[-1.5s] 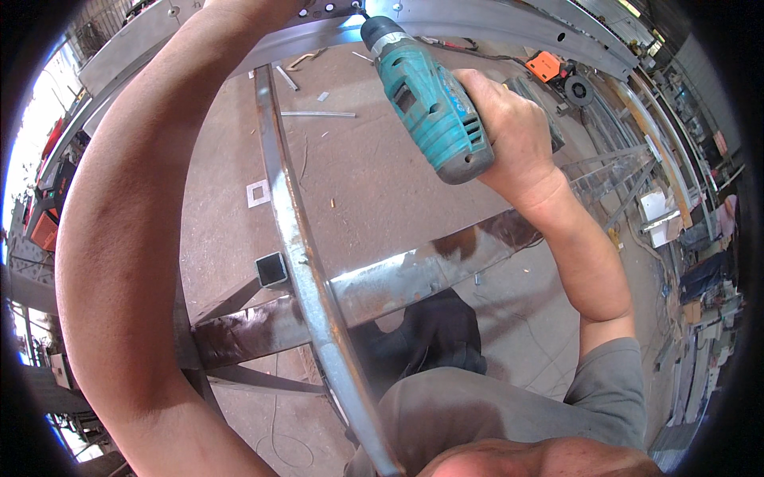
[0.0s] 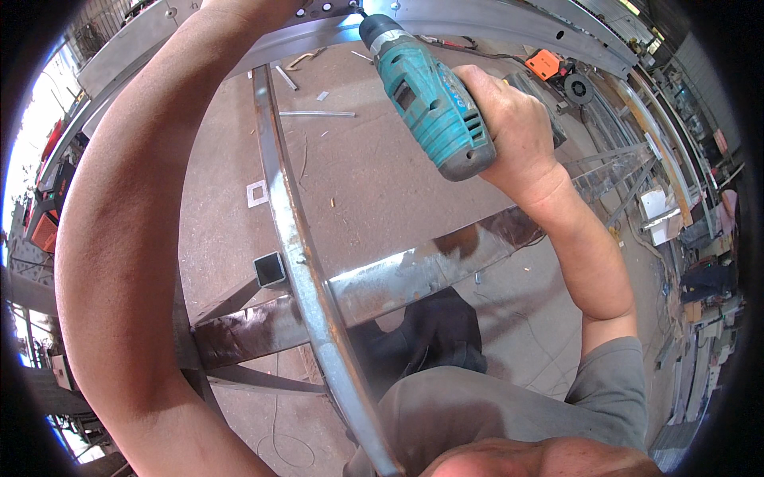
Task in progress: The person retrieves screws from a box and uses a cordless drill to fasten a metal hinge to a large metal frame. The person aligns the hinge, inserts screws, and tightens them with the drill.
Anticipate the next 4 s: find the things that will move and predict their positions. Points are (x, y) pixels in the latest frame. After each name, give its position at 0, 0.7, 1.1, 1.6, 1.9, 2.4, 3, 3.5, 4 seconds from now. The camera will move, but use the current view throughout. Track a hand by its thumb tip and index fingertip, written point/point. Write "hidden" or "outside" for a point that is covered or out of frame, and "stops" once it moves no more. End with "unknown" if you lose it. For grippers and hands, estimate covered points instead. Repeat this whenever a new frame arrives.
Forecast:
right hand: (452, 117)/(456, 83) (454, 118)/(454, 80) (456, 118)/(457, 80) (454, 114)/(459, 85) (454, 112)/(459, 85) (454, 114)/(458, 86) (461, 108)/(461, 78) (469, 103)/(466, 70) (469, 102)/(466, 71)

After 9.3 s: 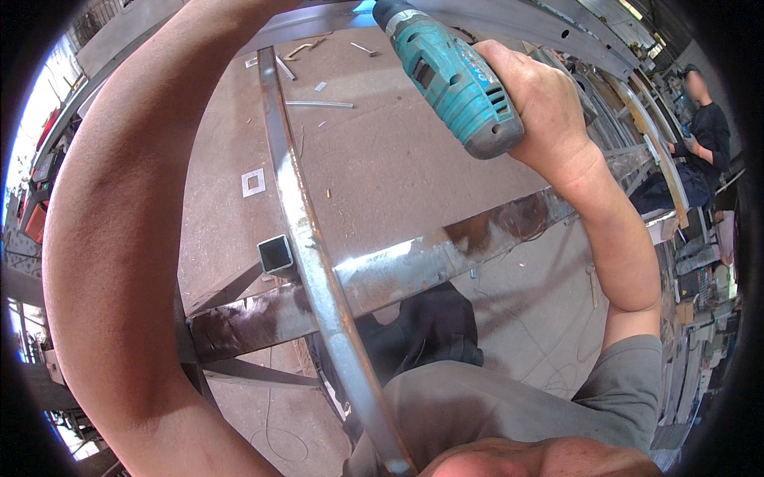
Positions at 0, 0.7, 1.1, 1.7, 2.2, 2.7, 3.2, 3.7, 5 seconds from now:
teal cordless drill: (455, 81) (454, 80) (452, 81) (453, 79) (454, 79) (449, 82) (432, 91) (433, 115) (439, 121)
left hand: outside outside outside outside outside outside outside outside (298, 1)/outside
right hand: (481, 94)/(473, 55) (480, 90)/(477, 59) (479, 89)/(476, 61) (479, 87)/(478, 62) (478, 87)/(475, 59) (473, 92)/(470, 57) (462, 99)/(461, 68) (460, 112)/(456, 83) (458, 122)/(459, 87)

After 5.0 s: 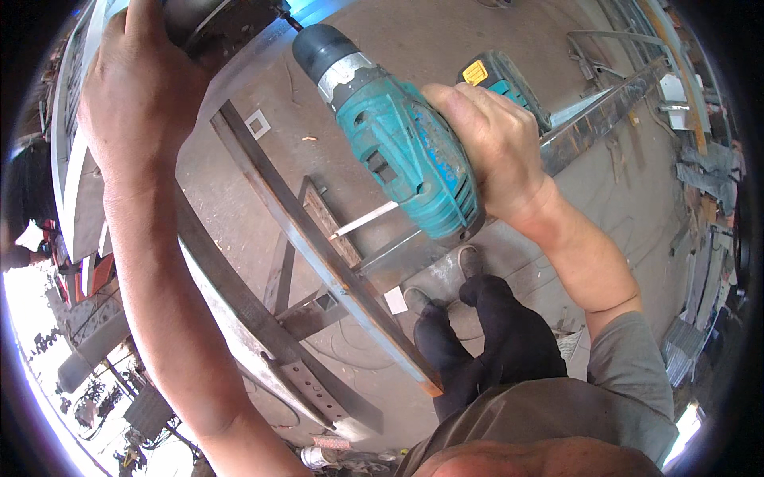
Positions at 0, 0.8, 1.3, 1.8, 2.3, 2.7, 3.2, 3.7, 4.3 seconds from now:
left hand: (204, 41)/outside (200, 41)/outside (195, 45)/outside (219, 26)/outside (217, 19)/outside (214, 21)/outside (198, 31)/outside (219, 24)/outside (194, 30)/outside
right hand: (432, 132)/(426, 100) (429, 123)/(428, 96) (424, 122)/(427, 99) (425, 136)/(429, 96) (426, 123)/(430, 99) (426, 120)/(426, 97) (428, 120)/(429, 94) (422, 128)/(425, 97) (413, 133)/(422, 100)

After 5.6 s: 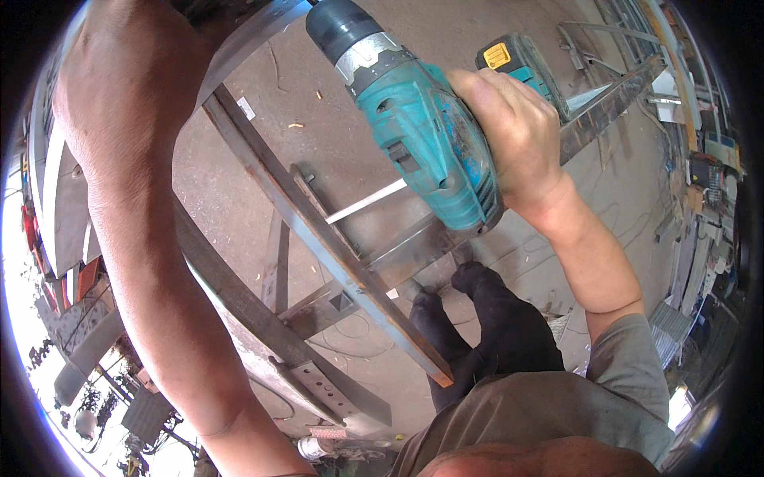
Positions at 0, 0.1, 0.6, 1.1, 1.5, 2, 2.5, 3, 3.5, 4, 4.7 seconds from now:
teal cordless drill: (427, 126) (427, 126) (427, 124) (423, 119) (420, 108) (406, 89) (394, 68) (398, 63) (411, 59) (419, 63) (416, 56)
right hand: (446, 111)/(450, 87) (447, 112)/(452, 88) (446, 111)/(452, 88) (458, 100)/(448, 78) (455, 94)/(441, 61) (432, 92)/(435, 64) (428, 76)/(424, 46) (426, 70)/(423, 45) (433, 69)/(437, 47) (465, 49)/(464, 38) (465, 39)/(465, 28)

